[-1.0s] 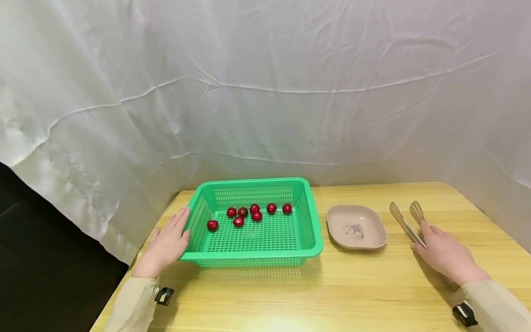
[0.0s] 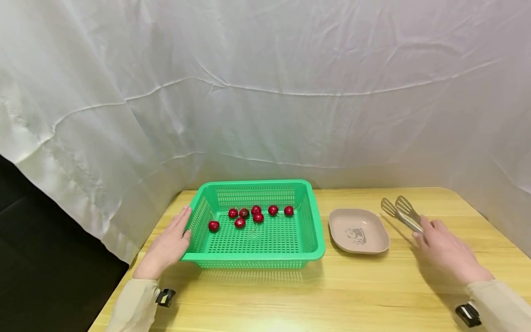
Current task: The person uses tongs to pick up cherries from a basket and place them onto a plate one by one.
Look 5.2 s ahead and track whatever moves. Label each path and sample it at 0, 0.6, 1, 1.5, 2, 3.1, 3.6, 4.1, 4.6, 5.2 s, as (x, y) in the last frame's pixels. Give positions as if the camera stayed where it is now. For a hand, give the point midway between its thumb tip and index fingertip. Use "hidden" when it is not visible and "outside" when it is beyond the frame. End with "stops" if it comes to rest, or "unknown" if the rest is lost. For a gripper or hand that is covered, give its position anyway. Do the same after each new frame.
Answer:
metal tongs: (419, 228) (392, 210) (369, 201) (335, 193) (318, 193) (310, 193) (306, 195) (303, 201) (304, 207) (311, 207)
red cherry: (289, 211) (289, 211) (289, 211) (289, 211) (289, 211) (289, 211) (288, 210) (280, 212) (275, 213) (277, 207)
right hand: (417, 228) (390, 208) (365, 197) (332, 192) (317, 193) (308, 200) (304, 203) (300, 205) (303, 208) (314, 206)

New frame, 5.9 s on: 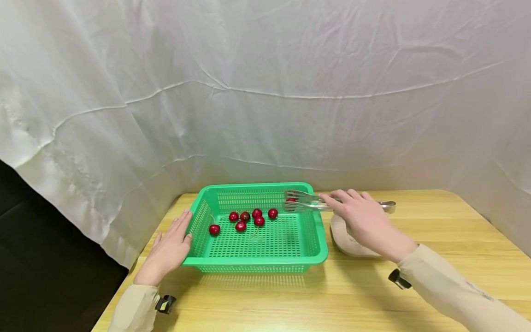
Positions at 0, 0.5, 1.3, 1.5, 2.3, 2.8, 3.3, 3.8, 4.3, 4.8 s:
metal tongs: (332, 204) (366, 203) (386, 224) (386, 227) (384, 228) (380, 222) (368, 209) (336, 198) (301, 197) (291, 209)
red cherry: (291, 200) (321, 195) (345, 216) (346, 220) (344, 224) (344, 224) (344, 224) (344, 224) hidden hidden
right hand: (338, 203) (367, 204) (386, 226) (385, 228) (381, 228) (376, 222) (370, 208) (337, 195) (304, 199) (289, 214)

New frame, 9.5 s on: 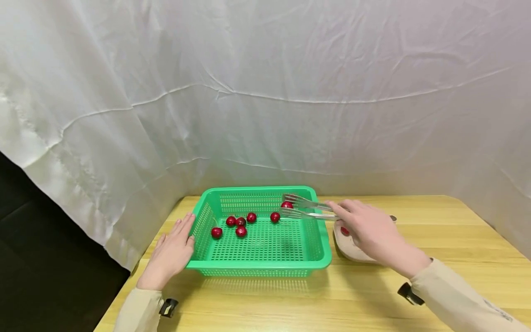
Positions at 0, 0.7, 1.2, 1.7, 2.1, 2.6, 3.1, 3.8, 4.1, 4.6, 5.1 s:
metal tongs: (334, 212) (379, 220) (388, 237) (386, 237) (378, 220) (342, 209) (317, 208) (305, 209) (302, 209) (296, 212) (295, 214)
red cherry: (287, 207) (334, 206) (343, 223) (358, 240) (368, 239) stops
right hand: (338, 213) (380, 223) (389, 237) (386, 237) (380, 223) (344, 208) (317, 207) (304, 208) (302, 207) (297, 211) (296, 212)

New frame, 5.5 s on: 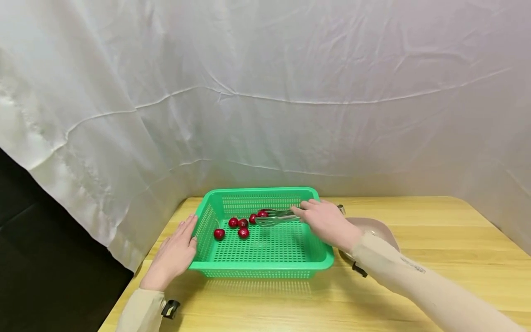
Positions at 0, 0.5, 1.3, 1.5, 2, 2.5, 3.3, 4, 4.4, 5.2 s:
metal tongs: (297, 215) (303, 216) (335, 211) (349, 210) (377, 216) (392, 237) (390, 236) (357, 214) (322, 210) (283, 204)
red cherry: (263, 215) (266, 212) (293, 200) (305, 198) (331, 202) (347, 223) (350, 245) (350, 245) (350, 245) hidden
right hand: (298, 215) (306, 217) (343, 214) (355, 215) (378, 220) (392, 239) (387, 235) (358, 215) (324, 208) (282, 203)

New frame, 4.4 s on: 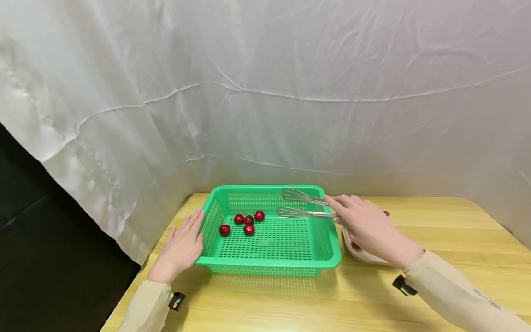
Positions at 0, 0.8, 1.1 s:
metal tongs: (329, 208) (289, 202) hidden
right hand: (331, 207) (288, 201) unknown

